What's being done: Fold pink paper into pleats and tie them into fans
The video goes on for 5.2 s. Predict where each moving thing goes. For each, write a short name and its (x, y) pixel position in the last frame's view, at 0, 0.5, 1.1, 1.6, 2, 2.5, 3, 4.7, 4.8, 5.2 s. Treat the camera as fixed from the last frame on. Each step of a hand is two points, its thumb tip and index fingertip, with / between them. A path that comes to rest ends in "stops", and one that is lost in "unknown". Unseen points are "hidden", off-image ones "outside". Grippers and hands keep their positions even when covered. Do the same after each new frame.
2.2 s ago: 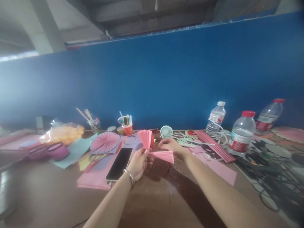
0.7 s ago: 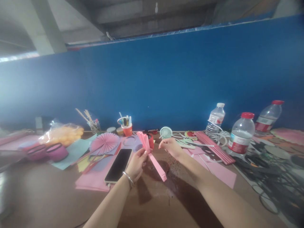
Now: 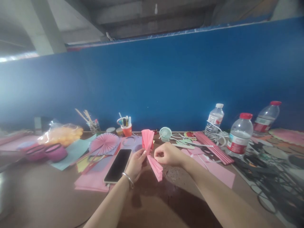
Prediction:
pleated pink paper fan: (149, 155) (155, 161) (157, 169) (157, 172) (153, 166) (147, 155) (149, 155) (150, 156) (146, 152) (150, 156)
thin red thread: (153, 156) (160, 156) hidden hidden hidden (157, 157) hidden (156, 160) hidden hidden
left hand: (148, 151)/(152, 152) (155, 157)/(155, 164) (159, 162)/(156, 176) (158, 168)/(165, 171) (157, 161)/(160, 163) (149, 154)/(150, 157) (150, 155)/(149, 157) (153, 158)/(151, 163) (149, 154)/(148, 156) (149, 159)/(149, 159)
right hand: (158, 159)/(159, 162) (169, 154)/(172, 159) (160, 147)/(161, 149) (155, 153)/(156, 155) (160, 149)/(161, 152) (162, 153)/(164, 155) (164, 161)/(163, 164) (160, 159)/(161, 160) (162, 158)/(161, 159) (159, 163)/(159, 167)

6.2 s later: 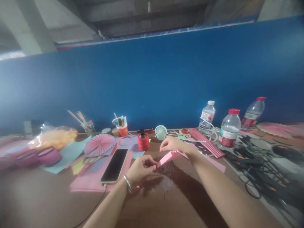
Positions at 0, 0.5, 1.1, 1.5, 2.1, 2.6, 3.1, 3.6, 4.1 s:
pleated pink paper fan: (157, 165) (155, 163) (150, 154) (139, 149) (150, 151) (150, 164) (147, 161) (145, 162) (147, 151)
left hand: (156, 167)/(155, 166) (152, 166)/(152, 164) (150, 155)/(150, 160) (141, 149)/(143, 153) (150, 157)/(149, 163) (154, 161)/(152, 168) (152, 158)/(153, 159) (151, 157)/(149, 159) (147, 158)/(149, 159)
right hand: (163, 150)/(161, 151) (161, 147)/(159, 149) (158, 148)/(158, 149) (156, 153)/(156, 154) (154, 148)/(155, 153) (156, 150)/(156, 153) (154, 146)/(153, 149) (154, 136)/(156, 139) (153, 151)/(155, 153)

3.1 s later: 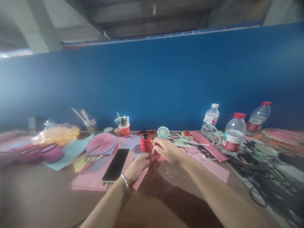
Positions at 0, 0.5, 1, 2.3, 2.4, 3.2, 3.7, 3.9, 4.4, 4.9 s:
pleated pink paper fan: (150, 161) (148, 163) (150, 152) (147, 151) (147, 149) (143, 152) (143, 154) (142, 154) stops
thin red thread: (153, 151) (155, 150) hidden hidden hidden (144, 165) (145, 166) (145, 166) (145, 167) (146, 168)
left hand: (155, 159)/(155, 160) (154, 158)/(152, 160) (149, 159)/(152, 160) (144, 156)/(145, 156) (145, 156)/(147, 155) (141, 153)/(140, 152) (141, 157)/(140, 156) (139, 157)/(141, 156) stops
right hand: (157, 147)/(156, 149) (158, 137)/(160, 140) (156, 152)/(158, 154) (149, 149)/(145, 149) (149, 148)/(146, 148) (145, 152)/(144, 156) (145, 152)/(145, 157) (144, 153)/(143, 159) (141, 155)/(140, 160) (142, 153)/(144, 160)

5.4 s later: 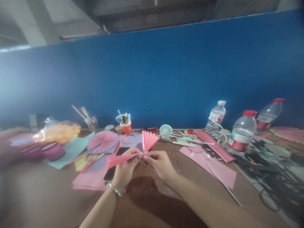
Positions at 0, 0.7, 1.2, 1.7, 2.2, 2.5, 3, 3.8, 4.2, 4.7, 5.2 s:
pleated pink paper fan: (143, 155) (140, 173) (146, 169) (152, 180) (154, 179) (150, 171) (152, 170) (153, 172) (154, 173) (152, 171) (149, 171)
thin red thread: (147, 165) (147, 162) (156, 156) (167, 158) (158, 158) (154, 157) stops
left hand: (140, 156)/(140, 156) (147, 163)/(148, 161) (153, 159)/(154, 156) (163, 166)/(164, 164) (162, 165)/(164, 163) (155, 158)/(155, 153) (156, 161)/(154, 153) (156, 163)/(153, 151) (157, 164)/(155, 152) (155, 160)/(151, 156) (154, 158)/(155, 157)
right hand: (143, 157)/(143, 165) (151, 163)/(155, 168) (162, 156)/(161, 161) (173, 153)/(172, 156) (174, 139)/(173, 138) (157, 155)/(157, 158) (155, 155)/(155, 158) (155, 156)/(152, 157) (154, 156)/(154, 160) (155, 154)/(155, 157) (155, 155)/(154, 157)

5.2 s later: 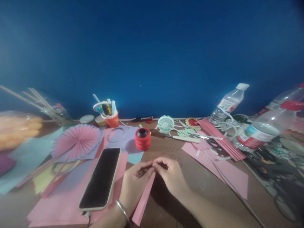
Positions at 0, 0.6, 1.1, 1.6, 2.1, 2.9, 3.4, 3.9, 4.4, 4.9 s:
thin red thread: (153, 165) (151, 165) hidden hidden hidden (153, 166) (164, 157) (151, 163) (153, 164) (152, 165)
left hand: (153, 170)/(153, 164) (152, 168)/(152, 169) (150, 167)/(151, 169) (150, 168)/(151, 169) (150, 168)/(151, 170) (149, 167)/(149, 170) (148, 165)/(148, 167) stops
right hand: (155, 165)/(152, 168) (154, 166)/(152, 167) (157, 169)/(151, 166) (156, 164)/(155, 170) (155, 166)/(157, 171) (159, 167)/(159, 171) (186, 140)/(189, 143) (157, 164)/(153, 157) (158, 164)/(157, 167) (156, 167)/(156, 171)

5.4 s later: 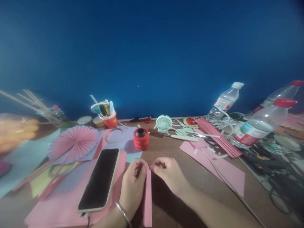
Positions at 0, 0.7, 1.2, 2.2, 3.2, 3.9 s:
pleated pink paper fan: (148, 193) (181, 200) (165, 177) (170, 185) (172, 184) (173, 188)
thin red thread: (149, 167) (156, 177) (157, 176) (158, 176) (158, 175) (161, 174)
left hand: (146, 166)/(147, 168) (149, 174)/(150, 177) (152, 180)/(156, 181) (154, 181)/(158, 180) (154, 175)/(153, 183) (159, 178)/(161, 176)
right hand: (153, 167)/(152, 172) (166, 174)/(167, 178) (163, 176)/(162, 179) (165, 176)/(166, 181) (166, 174)/(170, 179) (167, 174)/(166, 177)

